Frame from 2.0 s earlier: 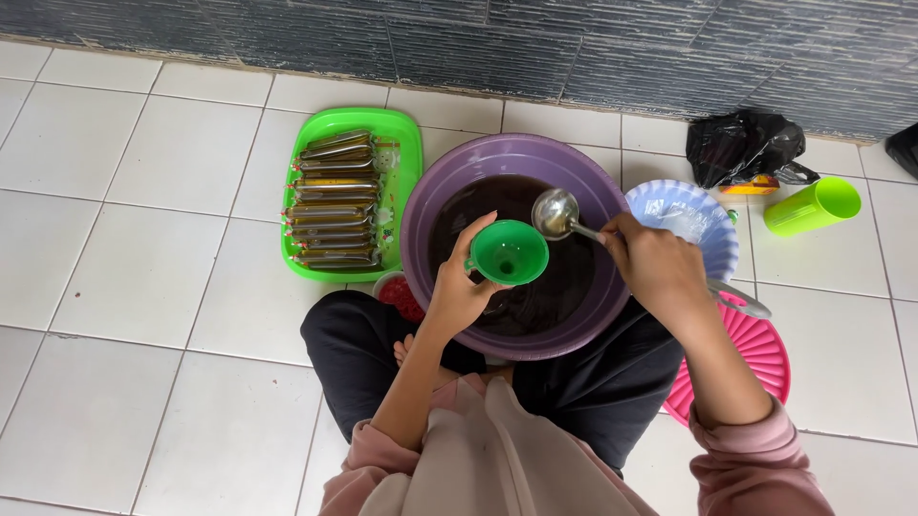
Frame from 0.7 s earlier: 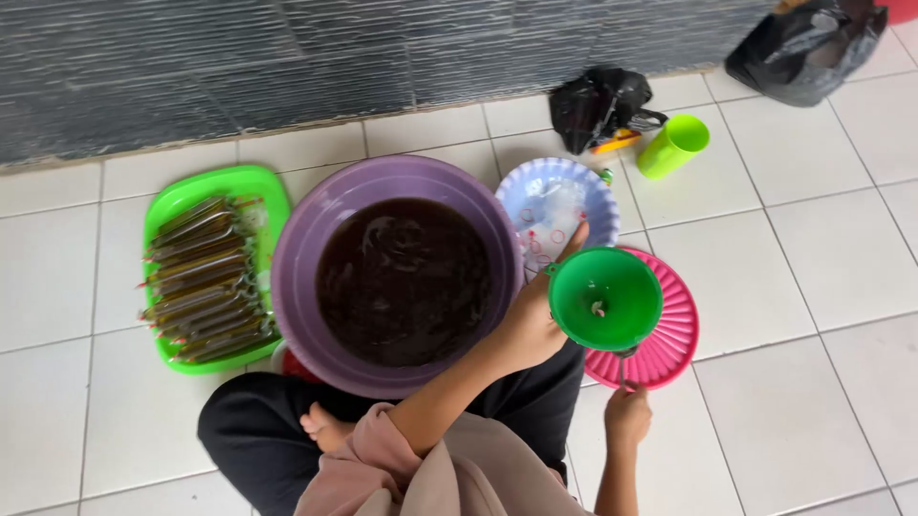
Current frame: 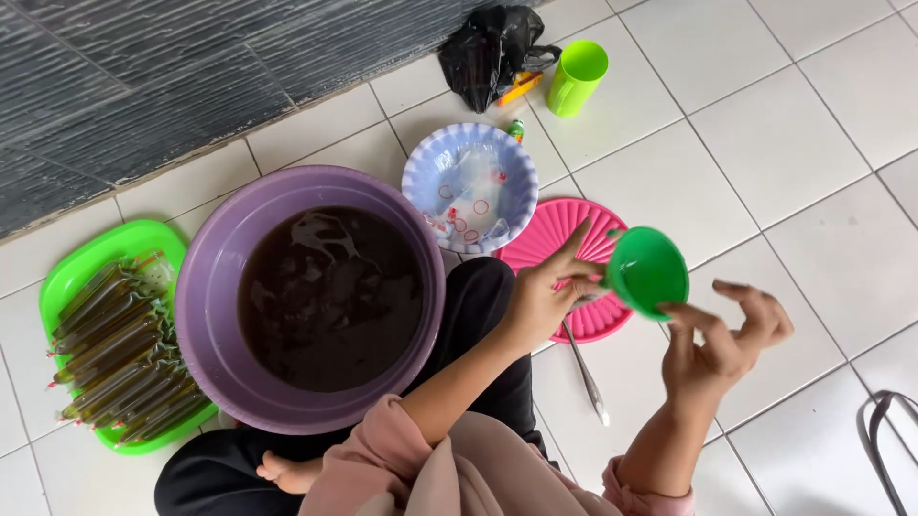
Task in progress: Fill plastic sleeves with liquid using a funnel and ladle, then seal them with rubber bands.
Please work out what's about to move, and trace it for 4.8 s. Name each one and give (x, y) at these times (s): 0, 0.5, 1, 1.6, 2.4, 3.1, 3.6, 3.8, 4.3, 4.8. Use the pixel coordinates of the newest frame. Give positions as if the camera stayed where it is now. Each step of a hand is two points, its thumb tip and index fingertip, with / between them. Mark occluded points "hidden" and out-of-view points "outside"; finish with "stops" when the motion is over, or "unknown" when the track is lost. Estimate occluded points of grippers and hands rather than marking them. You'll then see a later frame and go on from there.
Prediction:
green plastic funnel: (645, 272) (605, 306) (607, 323) stops
plastic sleeve of brown liquid: (591, 287) (588, 281) (504, 343) (323, 393) (325, 410) (316, 447) (314, 465) (314, 464) (315, 456) (316, 454)
left hand: (600, 290)/(585, 228) (595, 280)/(581, 232) (490, 333)/(464, 291) (297, 375)/(255, 362) (302, 366)/(259, 352) (311, 403)/(258, 368) (308, 423)/(300, 402) (307, 426)/(314, 417) (319, 412)/(319, 412) (320, 407)/(320, 409)
right hand: (676, 303)/(670, 316) (611, 318)/(621, 312) (490, 349)/(494, 311) (333, 388)/(319, 384) (332, 380)/(316, 379) (321, 411)/(315, 397) (315, 418)/(313, 417) (304, 425)/(302, 423) (302, 422)/(302, 417) (301, 389)/(300, 384)

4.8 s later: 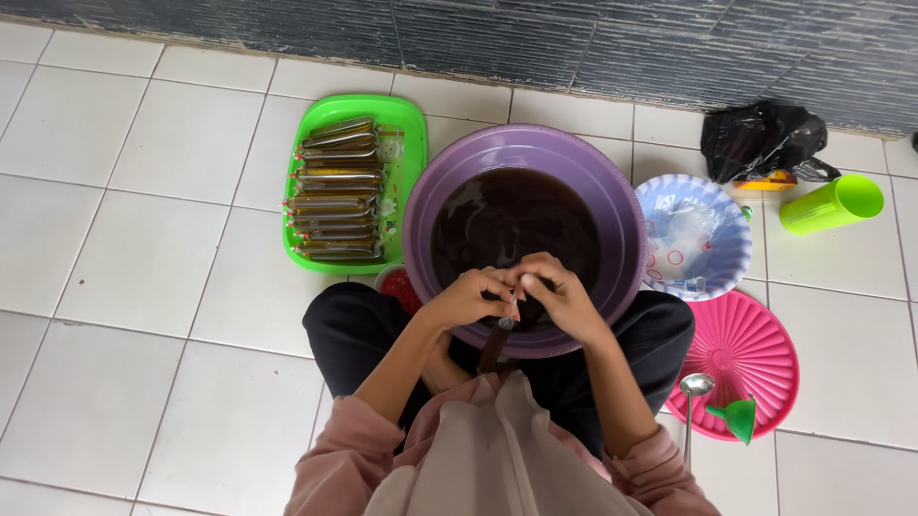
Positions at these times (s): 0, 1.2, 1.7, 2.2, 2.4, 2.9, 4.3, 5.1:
plastic sleeve of brown liquid: (495, 344) (536, 359) (539, 366) (536, 374) (532, 375) (492, 384) (354, 317) (449, 342)
left hand: (523, 311)/(518, 313) (539, 309)/(538, 319) (542, 303)/(542, 324) (539, 312)/(532, 327) (538, 307)/(531, 326) (472, 316)/(470, 336) (331, 286)/(341, 298) (418, 295)/(431, 305)
right hand: (520, 287)/(514, 284) (553, 315)/(505, 316) (555, 323)/(508, 328) (549, 326)/(506, 344) (529, 378)/(514, 335) (456, 351)/(459, 362) (402, 284)/(407, 288) (465, 289)/(460, 305)

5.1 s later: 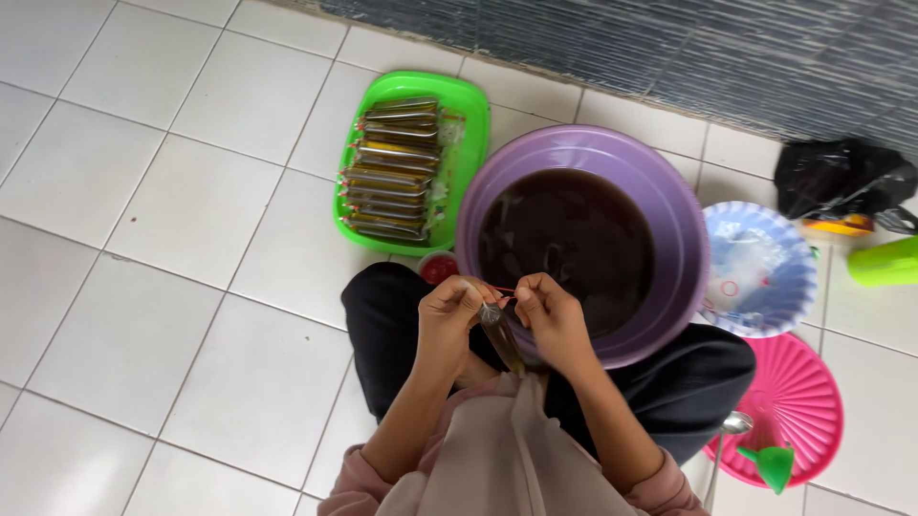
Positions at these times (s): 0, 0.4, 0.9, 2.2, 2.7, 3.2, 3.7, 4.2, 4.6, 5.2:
plastic sleeve of brown liquid: (502, 338) (588, 331) (598, 368) (649, 430) (634, 439) (623, 364) (608, 360) (599, 338) (565, 325) (564, 301)
red rubber band: (503, 292) (635, 276) (674, 306) hidden hidden hidden hidden hidden (573, 323) (585, 309)
left hand: (478, 285)/(488, 298) (599, 269)/(602, 269) (652, 307)/(653, 300) (677, 359)/(680, 351) (660, 366)/(660, 363) (634, 329)/(650, 334) (613, 325)/(636, 327) (612, 323)/(624, 333) (581, 300)/(581, 305) (549, 282)/(555, 289)
right hand: (522, 286)/(514, 302) (718, 267)/(704, 297) (722, 332)/(710, 352) (644, 358)/(631, 374) (589, 359)/(579, 370) (594, 363)/(584, 343) (586, 356)/(576, 340) (562, 349)/(567, 325) (568, 339)/(562, 339) (623, 320)/(602, 329)

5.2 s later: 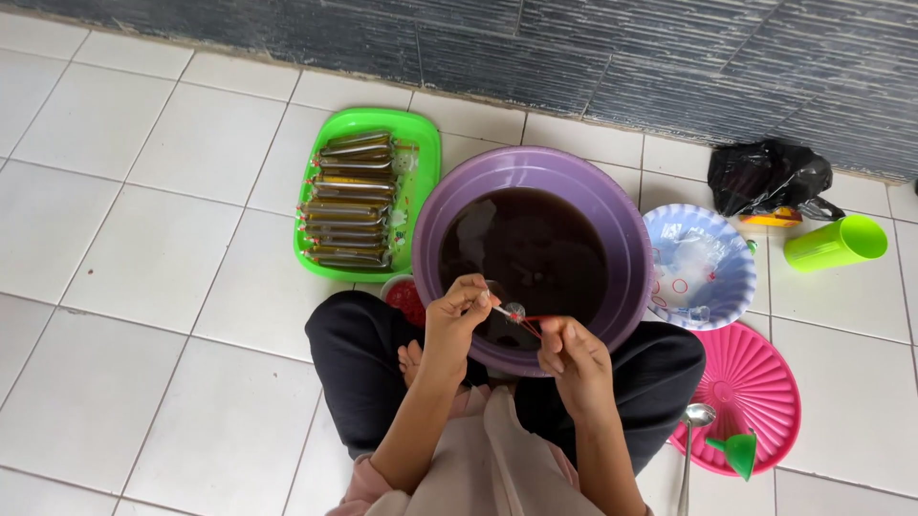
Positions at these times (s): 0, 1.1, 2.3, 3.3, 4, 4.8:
plastic sleeve of brown liquid: (509, 317) (508, 343) (523, 351) (533, 344) (536, 353) (525, 341)
red rubber band: (531, 322) (522, 332) (538, 340) (554, 336) (556, 314) (530, 310)
left hand: (494, 300)/(500, 306) (527, 331)/(522, 324) (531, 358)/(531, 346) (547, 324)/(541, 332) (531, 297)/(554, 305) (516, 314)/(514, 310)
right hand: (566, 330)/(549, 341) (530, 334)/(529, 333) (546, 348)/(542, 339) (584, 333)/(598, 333) (562, 297)/(566, 251) (539, 313)/(545, 299)

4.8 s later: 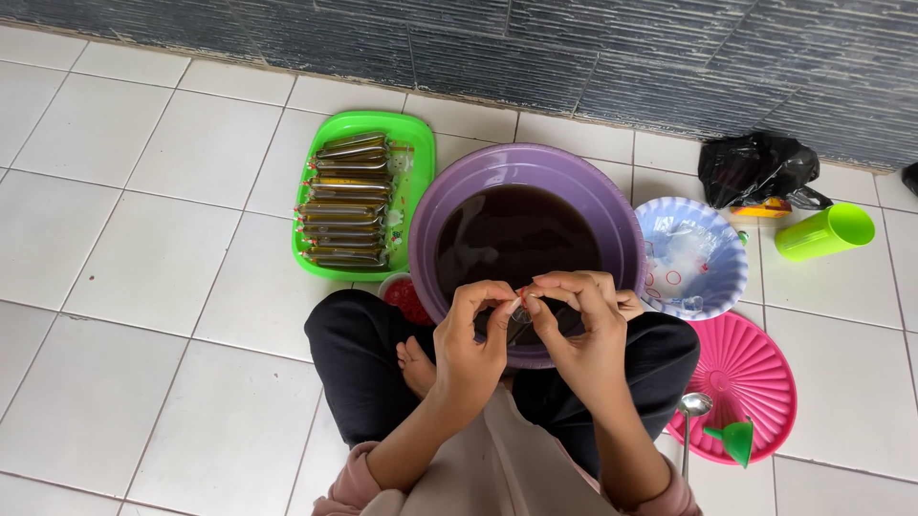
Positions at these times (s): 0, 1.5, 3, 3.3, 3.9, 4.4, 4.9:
plastic sleeve of brown liquid: (518, 324) (538, 376) (509, 344) (508, 331) (486, 311) (446, 310) (362, 250)
red rubber band: (522, 294) (529, 333) (509, 311) (508, 311) (482, 307) (391, 287) (314, 247)
left hand: (509, 298)/(507, 293) (530, 315)/(518, 320) (517, 305)/(500, 298) (514, 307)/(504, 305) (478, 295)/(467, 295) (379, 287)/(394, 285) (313, 249)/(302, 243)
right hand: (532, 297)/(537, 283) (567, 332)/(583, 308) (522, 322)/(511, 265) (522, 324)/(505, 287) (490, 356)/(490, 292) (469, 330)/(464, 314) (383, 256)/(405, 240)

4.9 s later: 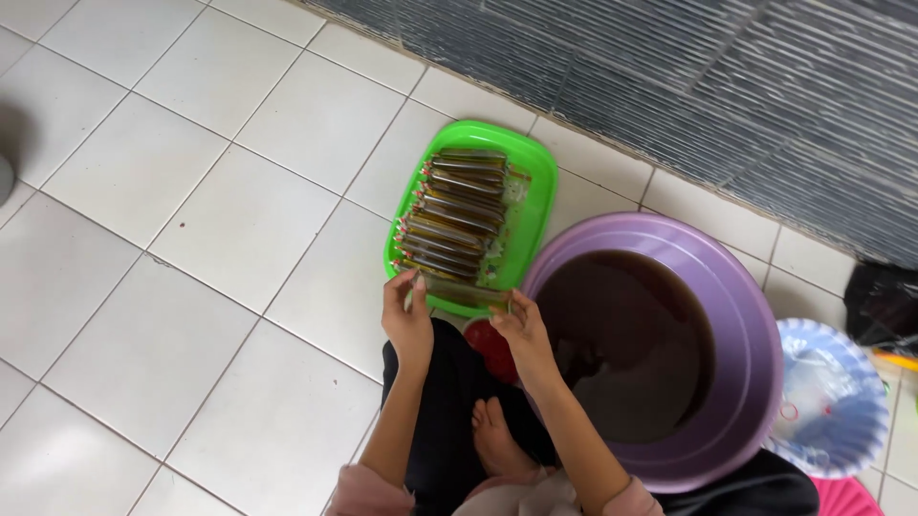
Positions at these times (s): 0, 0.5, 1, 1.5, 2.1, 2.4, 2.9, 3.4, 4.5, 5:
green plastic funnel: outside outside outside outside outside outside outside outside outside (840, 492)
plastic sleeve of brown liquid: (466, 294) (458, 235) (449, 232) stops
empty clear plastic sleeve: hidden hidden hidden hidden hidden (788, 379) (816, 391) (845, 410) outside (754, 477)
left hand: (419, 282)/(409, 271) (431, 219)/(430, 206) (464, 266)/(457, 241) (649, 377)/(662, 349) (795, 423)/(800, 405) (762, 392)/(754, 370) (798, 381)/(789, 385) (885, 398)/(886, 401) outside (764, 503)/(763, 492)
right hand: (494, 314)/(513, 295) (472, 246)/(499, 227) (468, 280)/(491, 256) (661, 395)/(671, 367) (801, 416)/(807, 405) (767, 391)/(780, 369) (840, 405)/(845, 400) (813, 433)/(844, 433) outside outside

